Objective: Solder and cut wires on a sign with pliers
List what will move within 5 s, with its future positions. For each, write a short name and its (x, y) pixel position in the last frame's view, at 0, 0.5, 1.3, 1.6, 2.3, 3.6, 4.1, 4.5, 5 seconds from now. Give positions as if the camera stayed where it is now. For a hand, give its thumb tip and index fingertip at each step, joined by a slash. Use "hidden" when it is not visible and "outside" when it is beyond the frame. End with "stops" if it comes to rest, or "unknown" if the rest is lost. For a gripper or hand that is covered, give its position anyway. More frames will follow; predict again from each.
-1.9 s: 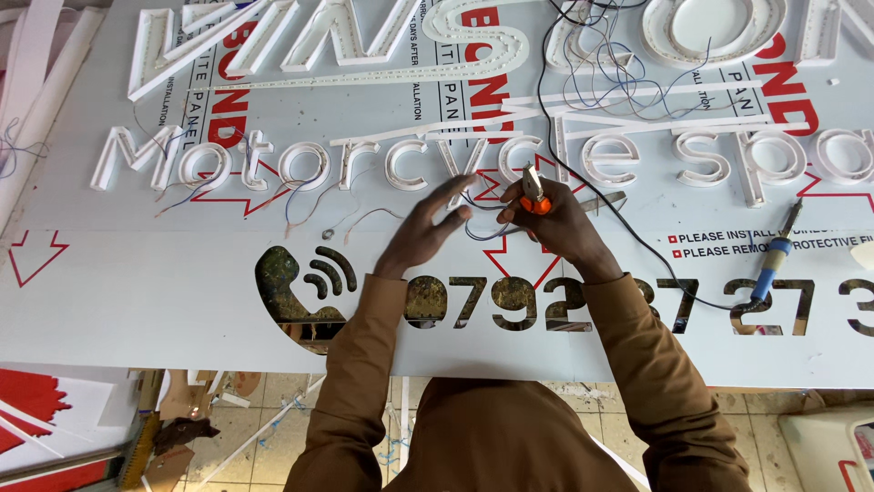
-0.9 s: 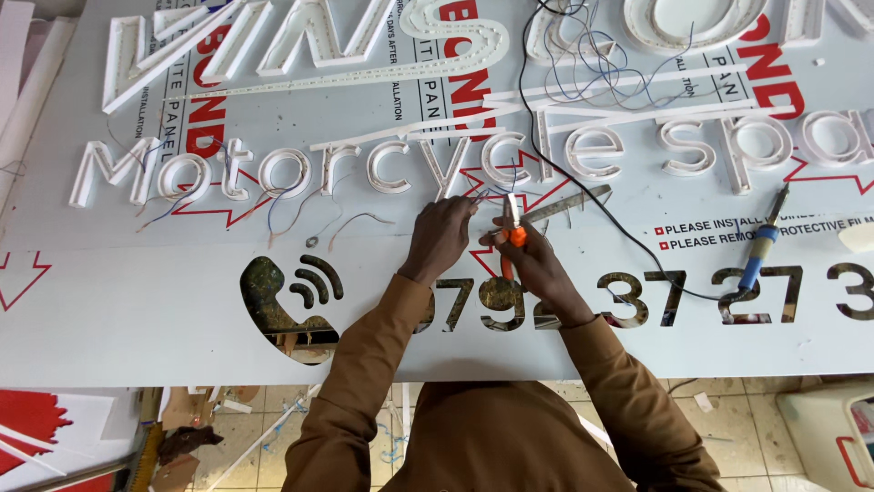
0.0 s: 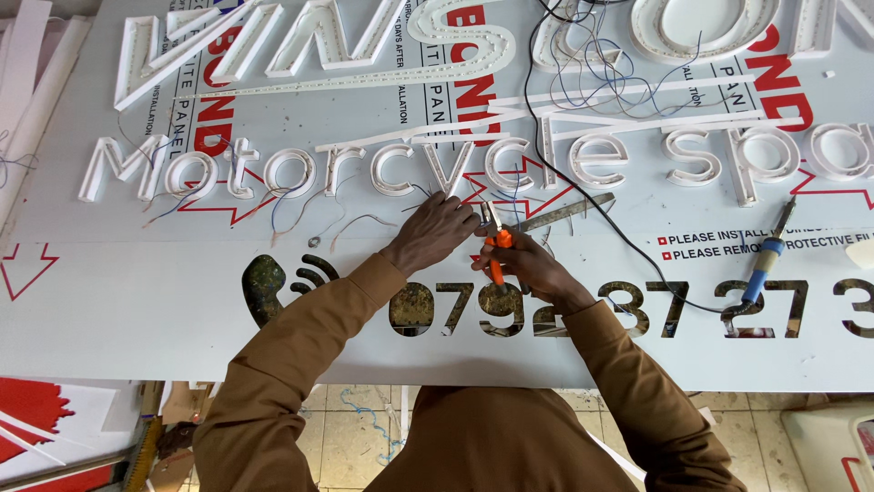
orange-handled pliers: (497, 235) (494, 239) (498, 241) (492, 251) (484, 246) (545, 237) (589, 249) (614, 247) (613, 248)
short blue and white wire leads: (483, 205) (487, 204) (491, 211) (483, 224) (475, 210) (494, 192) (513, 209) stops
left hand: (457, 226)/(468, 222) (468, 217)/(475, 213) (474, 241)/(484, 234) (465, 245)/(469, 243) (453, 233)/(454, 232) (472, 178)/(481, 183) (502, 220)/(512, 204) (499, 199)/(507, 198) (502, 204)/(497, 203)
right hand: (485, 248)/(475, 237) (467, 259)/(474, 254) (487, 256)/(491, 233) (484, 272)/(475, 269) (473, 263)/(464, 251) (533, 256)/(518, 234) (567, 254)/(571, 232) (591, 247)/(595, 233) (593, 248)/(594, 234)

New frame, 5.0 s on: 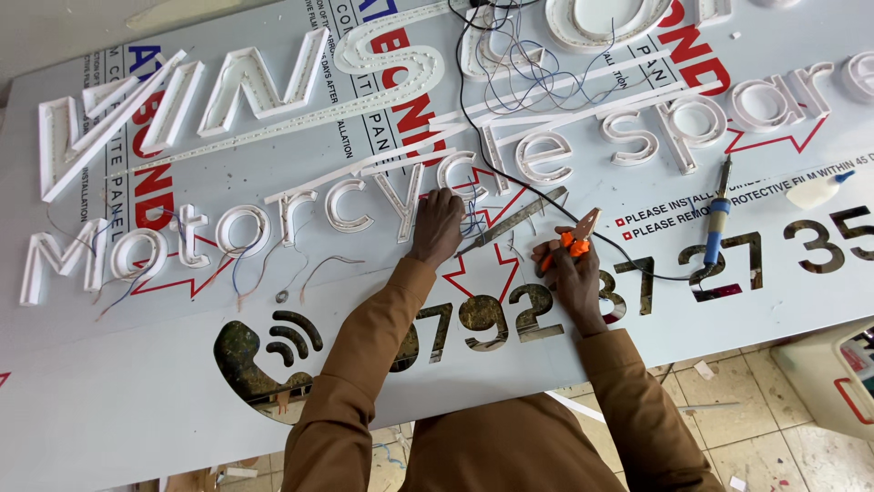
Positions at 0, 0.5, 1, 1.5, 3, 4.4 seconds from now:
orange-handled pliers: (575, 239) (577, 240) (666, 288) (625, 287) (609, 265) (698, 125)
flat metal blade: (516, 219) (516, 219) (517, 212) (515, 218) (589, 225) (551, 252)
left hand: (462, 216)/(457, 216) (448, 204)/(451, 207) (474, 250)/(486, 235) (521, 273)/(520, 254) (575, 253)/(576, 227) (608, 90)/(611, 91)
right hand: (556, 243)/(555, 230) (558, 241)/(558, 229) (651, 274)/(658, 264) (601, 283)/(614, 266) (587, 265)/(589, 251) (687, 128)/(667, 131)

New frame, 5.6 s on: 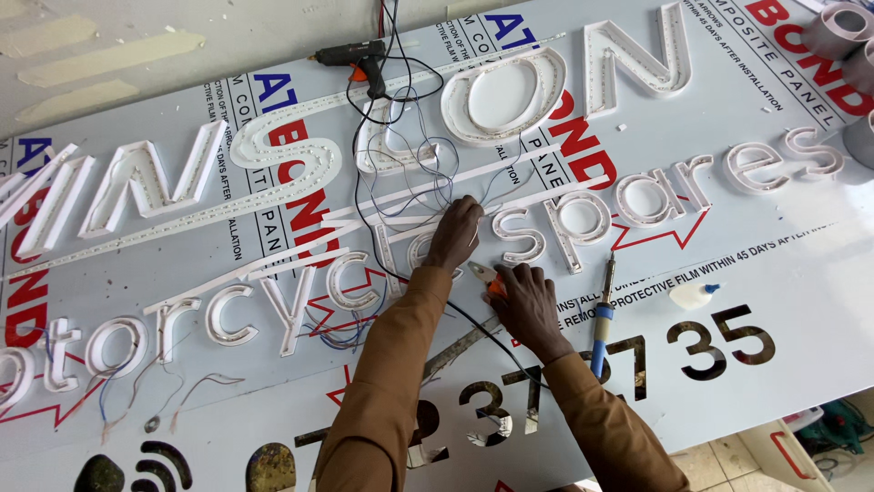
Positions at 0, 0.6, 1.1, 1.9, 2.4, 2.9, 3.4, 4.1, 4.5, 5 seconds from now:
orange-handled pliers: (492, 282) (514, 290) stops
long blue and white wire: (434, 191) (379, 223) (345, 262) (408, 216) (314, 293) (351, 350) (347, 363) (161, 309) (99, 252) (184, 245)
left hand: (474, 223)/(483, 216) (423, 240)/(427, 224) (409, 269)/(411, 242) (230, 165)/(240, 158) (325, 246)/(330, 211) (353, 328)/(361, 283) (310, 313)/(303, 307) outside outside outside
right hand: (492, 299)/(497, 268) (420, 262)/(419, 221) (390, 290)/(367, 289) (670, 234)/(670, 239) (351, 272)/(338, 271) (386, 300)/(378, 298) (416, 381)/(402, 386) (375, 233)/(357, 238) (376, 195)/(363, 196) (440, 184)/(424, 180)

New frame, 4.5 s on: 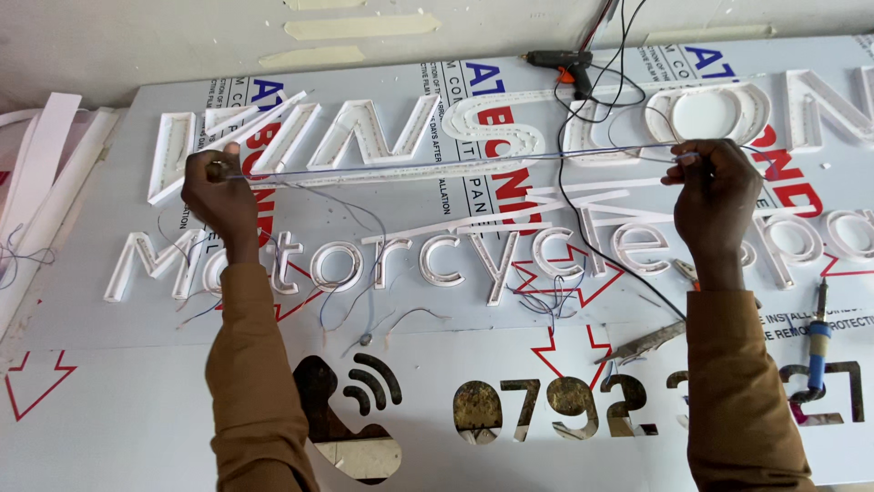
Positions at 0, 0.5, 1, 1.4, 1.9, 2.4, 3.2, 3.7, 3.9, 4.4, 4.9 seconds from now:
long blue and white wire: (457, 161) (481, 178) (462, 206) (454, 193) (536, 204) (483, 242) (492, 284) (492, 279) (487, 282) (493, 274) (584, 229)
left hand: (225, 145)/(228, 163) (256, 170)/(275, 180) (242, 187)/(249, 215) (187, 181)/(212, 196) (320, 245)/(307, 205) (502, 231)/(507, 211) (507, 277)/(505, 263) (501, 278)/(503, 262) (496, 278)/(497, 271) (493, 272)/(494, 269) (483, 232)/(487, 236)
right hand: (692, 159)/(675, 158) (689, 173)/(671, 168) (686, 217)/(670, 204) (705, 193)/(692, 187) (597, 166)/(587, 168) (510, 227)/(497, 222) (504, 283)/(490, 293) (502, 277)/(489, 291) (500, 282)/(489, 299) (504, 275)/(499, 263) (759, 227)/(782, 223)

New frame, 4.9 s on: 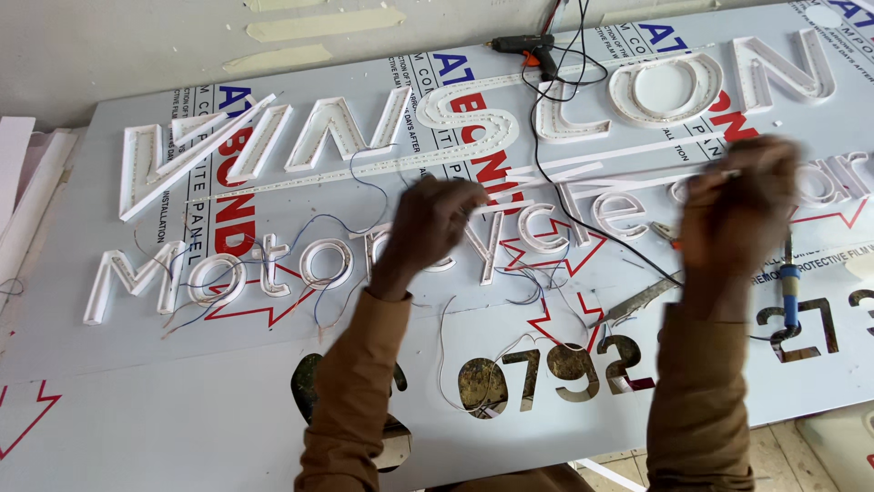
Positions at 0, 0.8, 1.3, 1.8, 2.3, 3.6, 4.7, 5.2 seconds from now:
long blue and white wire: (574, 186) (497, 186) (585, 87) (461, 170) (484, 115) (404, 304) (537, 340) (562, 325)
left hand: (477, 196)/(481, 200) (485, 180)/(481, 190) (346, 175)/(358, 174) (446, 170)/(454, 169) (343, 138)/(350, 136) (351, 274)/(362, 270) (478, 319)/(487, 315) (469, 296)/(480, 292)
right hand: (735, 169)/(756, 161) (505, 185)/(510, 202) (842, 17)/(822, 28) (469, 168)/(458, 155) (613, 99)/(606, 90) (441, 309)/(436, 305) (559, 348)/(549, 344) (613, 332)/(606, 332)

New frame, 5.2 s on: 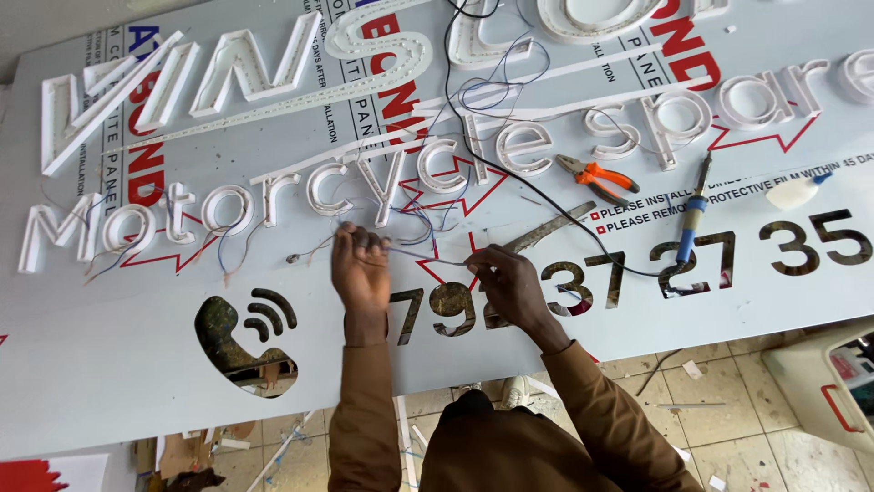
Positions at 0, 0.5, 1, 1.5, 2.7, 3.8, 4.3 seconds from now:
orange-handled pliers: (595, 176) (595, 176) (595, 176) (595, 176) (595, 176) (557, 200) (441, 231)
long blue and white wire: (426, 256) (388, 198) (401, 224) (423, 212) (439, 224) (349, 214) (359, 221)
left hand: (336, 230)/(346, 226) (287, 158)/(269, 155) (361, 240)/(367, 219) (419, 219)/(424, 209) (431, 235)/(433, 242) (408, 243)/(414, 248) (423, 243)/(431, 248)
right hand: (475, 261)/(467, 261) (480, 207)/(477, 209) (444, 216)/(444, 216) (435, 215)/(428, 213) (460, 221)/(456, 215) (565, 206)/(558, 195) (419, 253)/(425, 237)

